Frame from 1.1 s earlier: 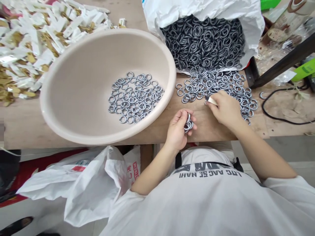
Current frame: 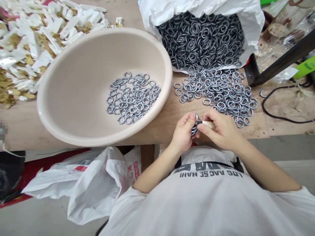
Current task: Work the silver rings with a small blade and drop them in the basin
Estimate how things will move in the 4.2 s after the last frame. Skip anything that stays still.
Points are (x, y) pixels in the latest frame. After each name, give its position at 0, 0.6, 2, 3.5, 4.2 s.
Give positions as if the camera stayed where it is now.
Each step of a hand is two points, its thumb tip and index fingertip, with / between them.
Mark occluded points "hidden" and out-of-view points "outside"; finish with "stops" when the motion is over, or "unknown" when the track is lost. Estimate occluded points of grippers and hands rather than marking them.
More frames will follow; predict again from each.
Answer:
small blade with pale handle: (206, 124) (209, 104) hidden (208, 113) (208, 125)
left hand: (197, 112)/(196, 123) (196, 117)/(196, 127) (198, 112)/(199, 122) (205, 114)/(204, 121) (203, 119)/(202, 127)
right hand: (199, 126)/(204, 124) (203, 106)/(208, 105) (199, 124)/(210, 130) (199, 117)/(201, 116) (202, 130)/(213, 132)

